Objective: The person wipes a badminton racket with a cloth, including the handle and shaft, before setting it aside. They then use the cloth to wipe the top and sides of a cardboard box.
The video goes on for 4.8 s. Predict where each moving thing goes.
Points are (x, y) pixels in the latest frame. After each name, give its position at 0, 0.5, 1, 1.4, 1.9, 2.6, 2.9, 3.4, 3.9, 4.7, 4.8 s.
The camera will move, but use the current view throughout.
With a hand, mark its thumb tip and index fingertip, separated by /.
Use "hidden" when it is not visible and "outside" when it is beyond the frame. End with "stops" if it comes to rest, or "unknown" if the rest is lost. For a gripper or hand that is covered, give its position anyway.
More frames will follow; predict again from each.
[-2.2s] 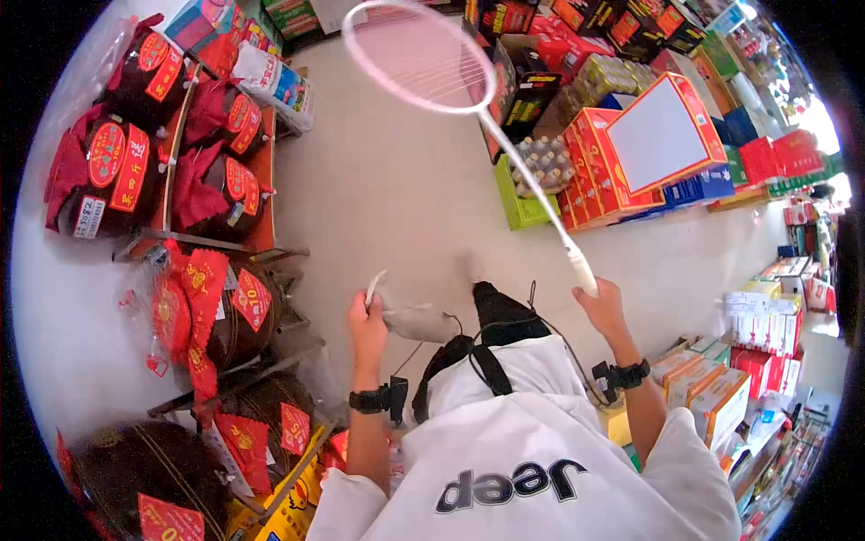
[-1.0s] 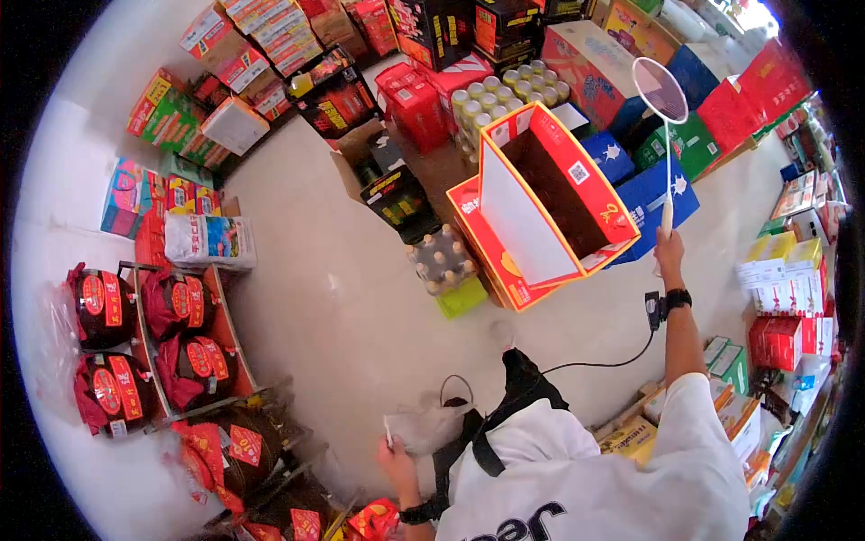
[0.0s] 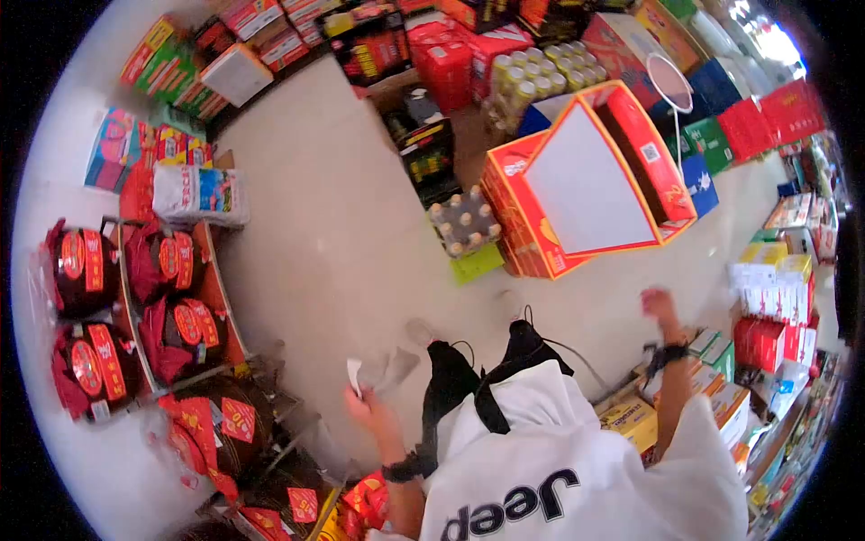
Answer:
grey cleaning cloth: (378, 369) (369, 310) (341, 227) (373, 215) (449, 199) (451, 198) (445, 205) (399, 222) (389, 224) (378, 223) (377, 221)
left hand: (361, 383)/(358, 382) (338, 314)/(342, 304) (339, 228)/(336, 219) (356, 205)/(362, 200) (391, 229)/(395, 228) (432, 212)/(421, 189) (423, 202)/(412, 197) (394, 210)/(396, 212) (387, 218)/(387, 216) (374, 226)/(373, 228) (376, 227)/(372, 229)
right hand: (649, 295)/(643, 297) (364, 337)/(361, 279) (342, 233)/(345, 219) (380, 221)/(382, 215) (450, 188)/(458, 178) (444, 192)/(453, 187) (434, 194)/(447, 193) (400, 229)/(407, 221) (392, 219)/(394, 213) (384, 226)/(385, 219) (386, 224)/(387, 218)

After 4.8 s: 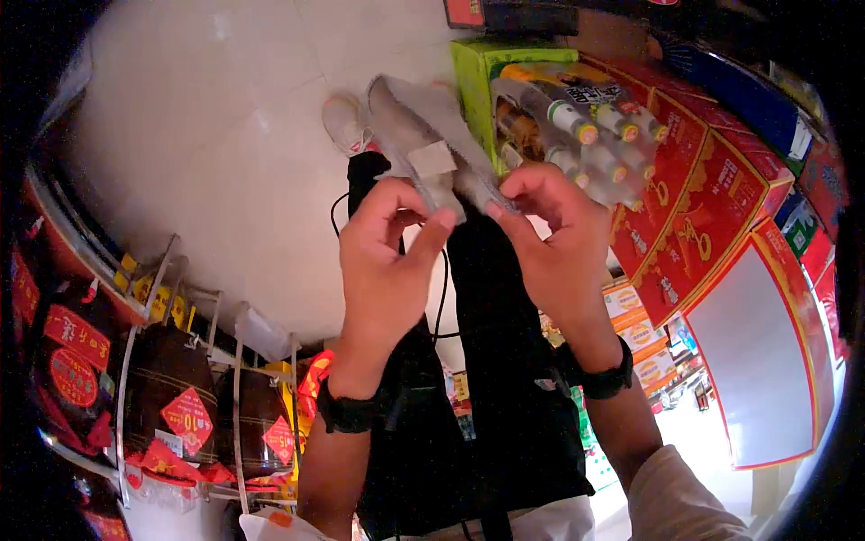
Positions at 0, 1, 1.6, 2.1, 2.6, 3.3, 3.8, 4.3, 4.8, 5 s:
grey cleaning cloth: (430, 142) (422, 157) (441, 197) (435, 215) (538, 270) (601, 167) (581, 150) (576, 148) (570, 154) (566, 153)
left hand: (451, 214)/(435, 216) (462, 252)/(445, 242) (438, 299)/(465, 276) (446, 320)/(463, 296) (494, 368)/(508, 348) (610, 103)/(610, 94) (508, 135)/(502, 125) (548, 232)/(538, 214) (535, 236)/(540, 220) (525, 227)/(524, 214)
right hand: (492, 210)/(503, 189) (501, 249)/(480, 238) (511, 218)/(481, 203) (522, 233)/(496, 216) (610, 339)/(612, 329) (677, 152)/(680, 142) (617, 233)/(618, 227) (579, 228)/(580, 199) (591, 219)/(582, 205) (584, 229)/(574, 216)

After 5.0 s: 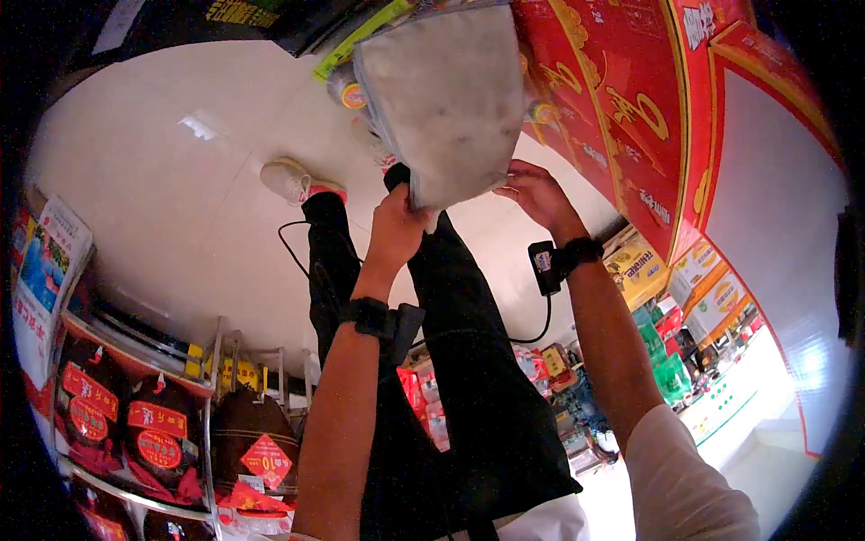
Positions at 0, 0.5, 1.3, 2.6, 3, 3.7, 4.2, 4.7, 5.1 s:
grey cleaning cloth: (443, 104) (447, 102) (452, 104) (475, 161) (467, 137) (467, 123) (467, 117) (467, 115) (501, 160)
left hand: (427, 208)/(422, 194) (443, 205)/(429, 188) (441, 202)/(433, 195) (445, 253)/(454, 225) (422, 203)/(427, 173) (402, 119)/(396, 136) (398, 111)/(379, 113) (473, 199)/(463, 164) (509, 264)/(497, 249)
right hand: (510, 173)/(496, 163) (510, 176)/(500, 167) (511, 189)/(498, 173) (543, 238)/(546, 216) (563, 183)/(550, 157) (529, 77)/(534, 81) (524, 65)/(538, 56) (472, 180)/(483, 139) (564, 162)/(525, 157)

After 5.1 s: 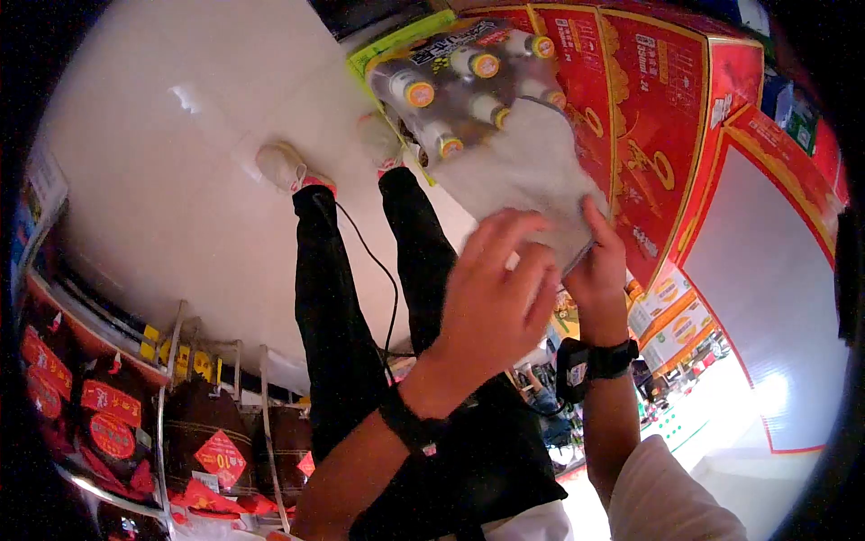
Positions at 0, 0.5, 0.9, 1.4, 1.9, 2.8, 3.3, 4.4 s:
grey cleaning cloth: (530, 183) (556, 177) (459, 198) (470, 194) (465, 209) (476, 158) (472, 115) (631, 104)
left hand: (549, 272)/(543, 258) (521, 224)/(497, 180) (435, 205)/(458, 190) (434, 203)/(484, 192) (382, 198)/(442, 175) (337, 159)/(381, 118) (370, 113)/(392, 90) (666, 344)/(729, 264)
right hand: (591, 194)/(555, 184) (548, 239)/(560, 200) (473, 269)/(483, 200) (467, 265)/(488, 225) (514, 243)/(511, 209) (617, 242)/(622, 204) (526, 195)/(528, 184) (737, 283)/(758, 261)

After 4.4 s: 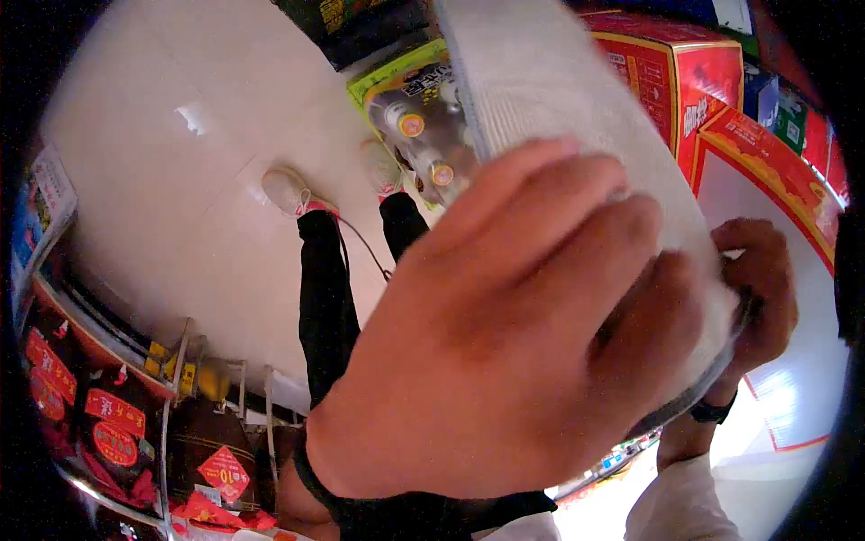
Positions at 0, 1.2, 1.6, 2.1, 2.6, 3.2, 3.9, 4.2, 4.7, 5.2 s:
grey cleaning cloth: (581, 128) (493, 171) (489, 162) (486, 157) (485, 154) (509, 121) (418, 80) (367, 107) (363, 116) (348, 128)
left hand: (615, 333)/(671, 257) (464, 219)/(459, 203) (464, 119)/(434, 120) (421, 127)/(397, 127) (446, 190)/(434, 196) (415, 190)/(425, 197) (467, 194)/(413, 164) (469, 188)/(414, 167) (462, 183)/(394, 154) (481, 190)/(413, 181)
right hand: (705, 280)/(726, 257) (561, 214)/(557, 203) (553, 147)/(552, 133) (549, 147)/(564, 136) (526, 178)/(525, 176) (534, 172)/(541, 115) (421, 112)/(419, 84) (379, 115)/(389, 94) (396, 123)/(377, 95) (396, 134)/(368, 112)

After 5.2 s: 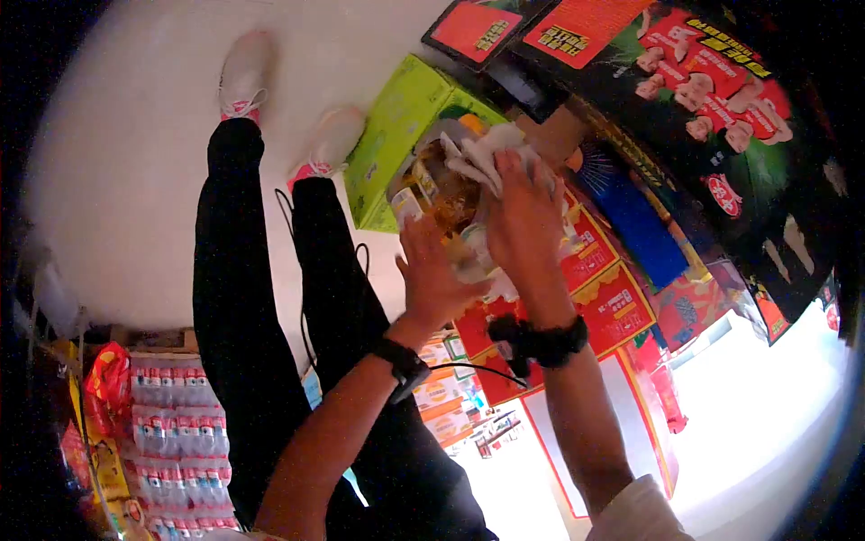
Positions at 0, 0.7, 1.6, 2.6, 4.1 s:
grey cleaning cloth: (493, 160) (429, 165) (468, 262) (447, 338) (440, 315)
left hand: (484, 284)/(427, 221) (445, 288)/(420, 238) (416, 270)/(416, 247) (430, 204)/(427, 183) (437, 175)/(426, 194)
right hand: (500, 203)/(501, 160) (410, 214)/(409, 183) (490, 259)/(488, 263) (462, 346)/(456, 356) (456, 330)/(457, 349)

